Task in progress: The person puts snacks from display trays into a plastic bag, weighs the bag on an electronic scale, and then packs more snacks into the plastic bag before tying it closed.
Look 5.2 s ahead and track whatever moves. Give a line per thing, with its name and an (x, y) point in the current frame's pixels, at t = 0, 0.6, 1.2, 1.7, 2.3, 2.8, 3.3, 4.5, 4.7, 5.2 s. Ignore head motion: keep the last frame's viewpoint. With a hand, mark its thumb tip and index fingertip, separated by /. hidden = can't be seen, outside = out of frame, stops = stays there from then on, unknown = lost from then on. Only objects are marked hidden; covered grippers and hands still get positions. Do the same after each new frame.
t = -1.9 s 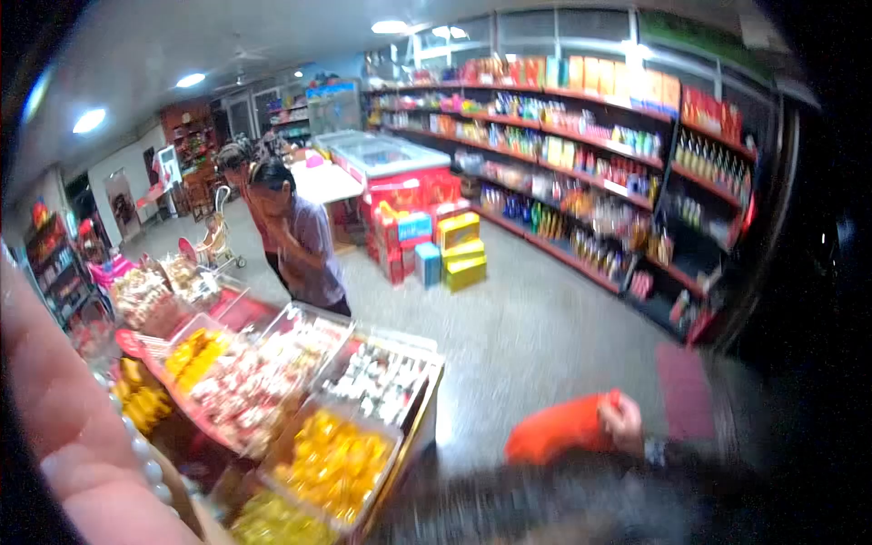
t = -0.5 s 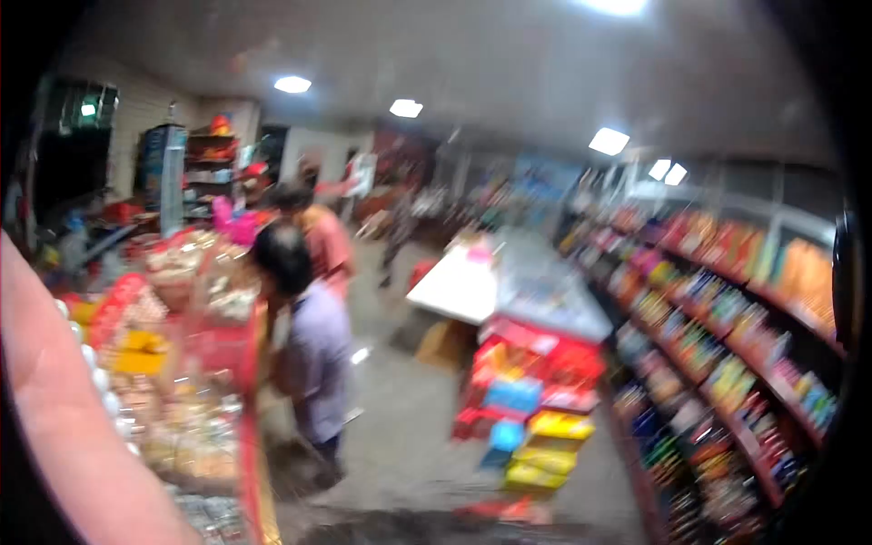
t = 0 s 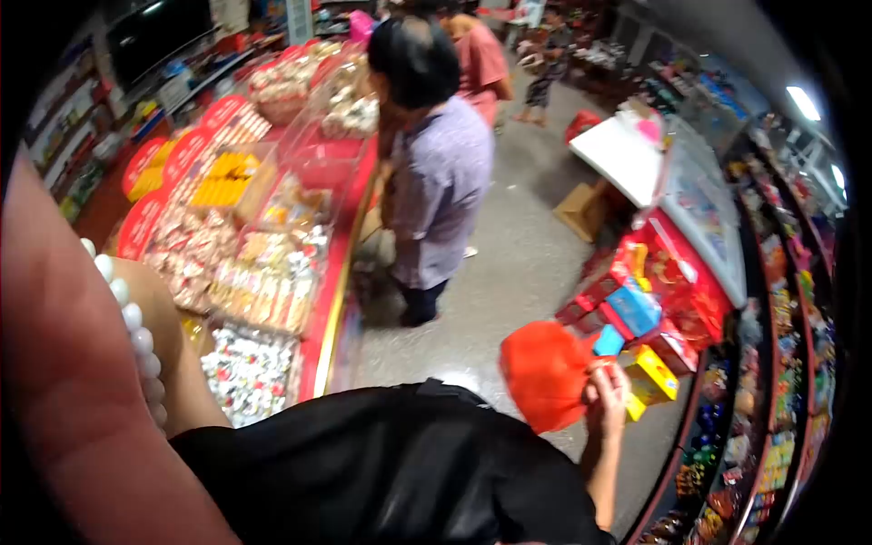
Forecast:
red plastic bag of round pastries: (548, 373) (459, 335) (469, 341) (457, 351) (443, 364) (263, 366) (204, 371) (229, 349) (220, 344) (233, 352)
right hand: (594, 368)/(591, 367) (509, 313)/(500, 318) (534, 291)/(524, 297) (503, 324)/(490, 310) (495, 312)/(484, 303) (407, 259)/(373, 245) (206, 344)/(197, 333) (230, 346)/(215, 345) (213, 317)/(217, 332) (246, 321)/(234, 320)

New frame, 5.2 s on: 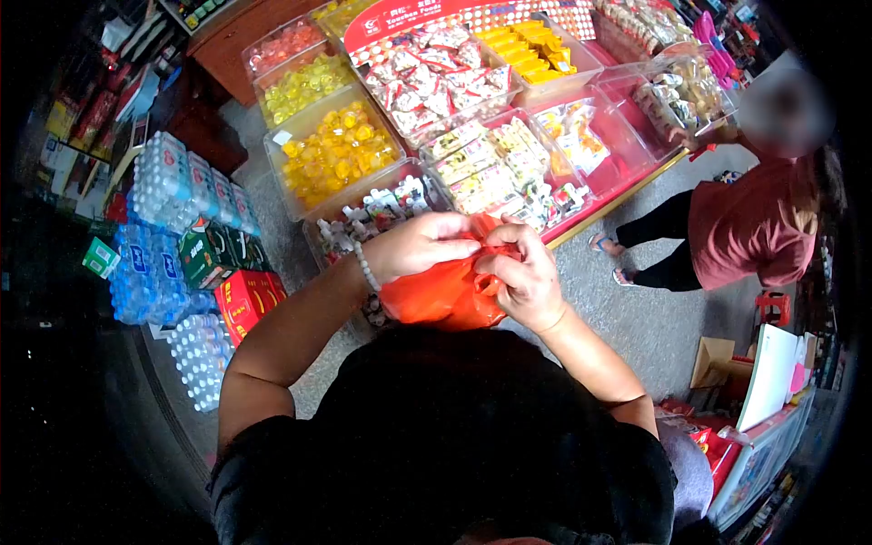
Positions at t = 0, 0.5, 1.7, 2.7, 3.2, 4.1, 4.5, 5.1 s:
red plastic bag of round pastries: (447, 286) (454, 273) (456, 289) (419, 248) (425, 256) stops
left hand: (472, 239)/(482, 247) (410, 244)/(406, 241) (461, 330)/(457, 304) (375, 212)/(368, 209) (401, 243)/(384, 231) (670, 364)/(674, 359) (726, 370)/(728, 365) (760, 290)/(757, 285)
right hand: (492, 273)/(485, 266) (509, 321)/(499, 308) (473, 319)/(479, 305) (492, 276)/(485, 241) (570, 359)/(571, 355) (641, 455)/(635, 457) (685, 443)/(677, 444) (722, 375)/(718, 376)

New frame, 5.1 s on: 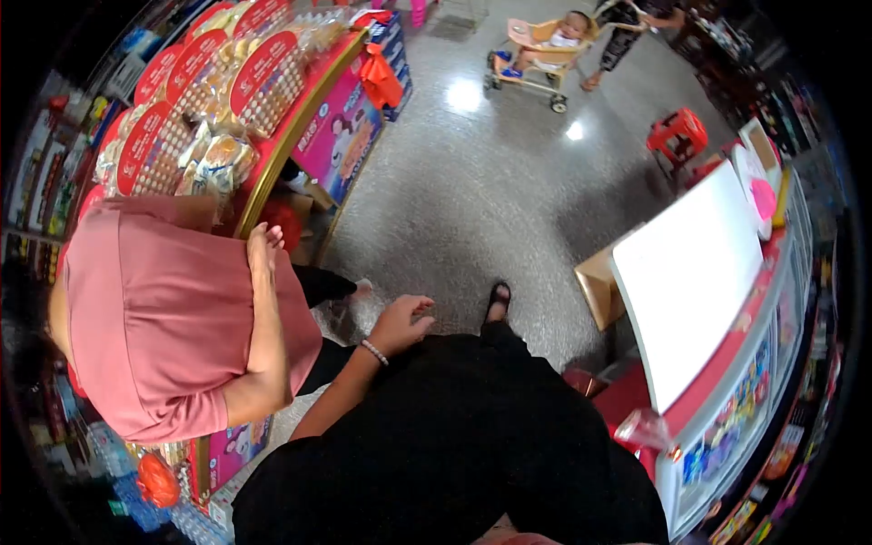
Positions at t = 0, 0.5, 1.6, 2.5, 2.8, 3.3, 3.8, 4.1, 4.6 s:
red plastic bag for snack bars: hidden hidden (390, 78) (386, 123) (460, 275) (494, 429) (369, 532) outside (244, 539)
left hand: (431, 318)/(430, 303) (390, 217)/(382, 210) (393, 126)/(386, 137) (431, 182)/(420, 194) (467, 300)/(444, 329) (507, 456)/(479, 478) outside/(349, 544) outside outside
right hand: (548, 386)/(549, 384) (506, 154)/(502, 159) (394, 76)/(397, 74) (383, 128)/(374, 130) (440, 256)/(424, 278) (471, 413)/(466, 410) (343, 534)/(331, 530) (305, 525)/(302, 523) (237, 534)/(231, 529)

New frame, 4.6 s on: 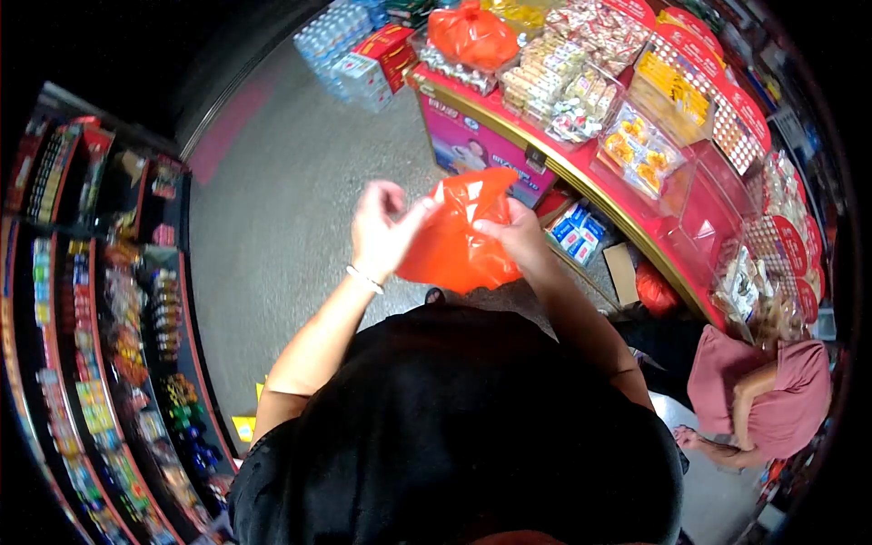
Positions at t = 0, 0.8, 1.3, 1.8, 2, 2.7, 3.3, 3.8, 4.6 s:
red plastic bag for snack bars: (463, 234) (480, 169) (463, 117) (452, 179) (469, 144) (473, 55) (509, 32) (516, 43) (516, 41)
handful of wrapped snack bars: hidden hidden hidden hidden hidden hidden (560, 54) (561, 58) (508, 102)
left hand: (436, 213)/(407, 194) (439, 161)/(433, 130) (404, 92)/(411, 81) (387, 161)/(389, 160) (409, 131)/(412, 136) (415, 44)/(428, 49) (463, 19)/(463, 22) (467, 24)/(469, 28) (484, 29)/(486, 27)
right hand: (473, 224)/(475, 206) (479, 133)/(479, 134) (534, 127)/(548, 107) (496, 171)/(491, 168) (536, 88)/(545, 75) (544, 67)/(549, 38) (550, 73)/(556, 51) (549, 76)/(558, 55) (518, 113)/(502, 102)

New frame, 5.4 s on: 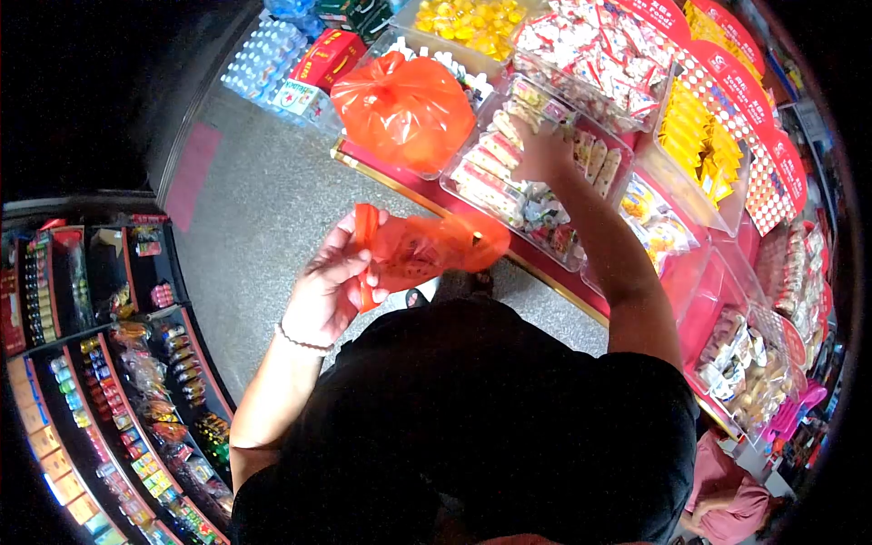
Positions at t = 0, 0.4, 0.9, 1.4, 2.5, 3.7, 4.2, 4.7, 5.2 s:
red plastic bag for snack bars: (425, 251) (435, 253) (428, 261) (447, 273) (455, 262) (460, 265) (422, 251) (394, 265) (428, 275)
handful of wrapped snack bars: (537, 134) (534, 132) (430, 263) hidden hidden hidden hidden hidden hidden
small wrapped snack packets: hidden hidden hidden hidden hidden (610, 139) (457, 242) (437, 251) hidden
left hand: (368, 258)/(373, 212) (374, 255)/(382, 211) (403, 278)/(420, 219) (386, 267)/(403, 220) (405, 247)/(425, 214) (406, 249)/(429, 211) (374, 240)/(410, 196) (330, 262)/(360, 216) (340, 275)/(369, 232)
right hand: (512, 177)/(516, 112) (520, 163)/(525, 105) (445, 290)/(431, 270) (568, 149)/(593, 143) (563, 153)/(578, 137) (591, 146)/(598, 137) (420, 254)/(451, 210) (416, 273)/(426, 238) (516, 216)/(520, 213)

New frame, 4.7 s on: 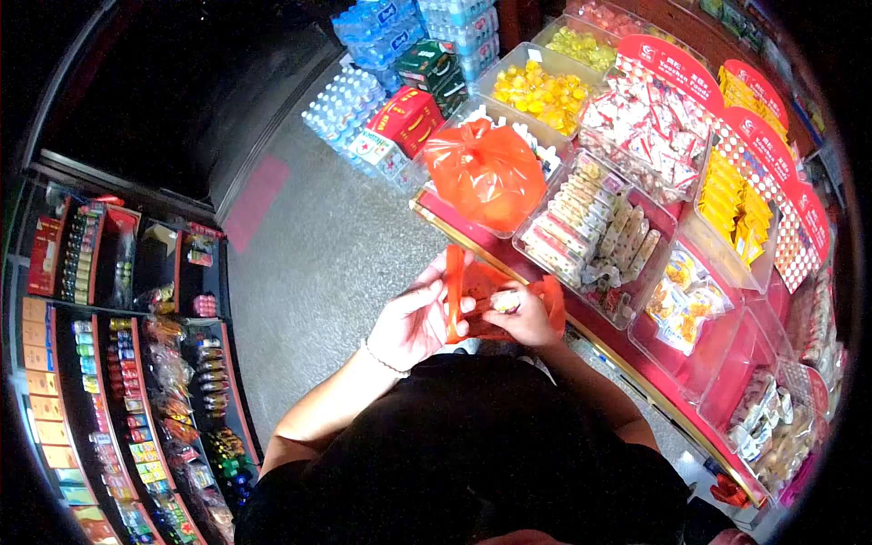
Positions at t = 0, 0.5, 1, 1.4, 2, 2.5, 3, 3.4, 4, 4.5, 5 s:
red plastic bag for snack bars: (488, 294) (510, 310) (533, 316) (545, 314) (522, 304) (531, 312) (527, 310) (535, 310) (552, 323) (549, 323) (521, 320)
wrapped snack bar: hidden (620, 222) (620, 222) (625, 216) (499, 304) hidden hidden hidden hidden hidden hidden
red-and-white wrapped snack bars: hidden hidden hidden hidden hidden (562, 232) (557, 221) (561, 222) (565, 222) (588, 230) (498, 311)
left hand: (437, 283)/(461, 251) (439, 298)/(463, 269) (458, 302)/(477, 273) (476, 301)/(493, 275) (478, 289)/(499, 261) (456, 302)/(477, 274) (453, 301)/(474, 276) (464, 295)/(487, 274) (475, 293)/(500, 278) (476, 293)/(498, 271) (453, 302)/(483, 272)
right hand: (485, 318)/(496, 289) (577, 275)/(580, 273) (608, 222)/(649, 223) (607, 219)/(638, 220) (505, 338)/(504, 315) (610, 191)/(615, 180) (562, 258)/(580, 209) (563, 265)/(582, 204) (570, 272)/(580, 217) (607, 277)/(606, 225) (505, 338)/(487, 299)

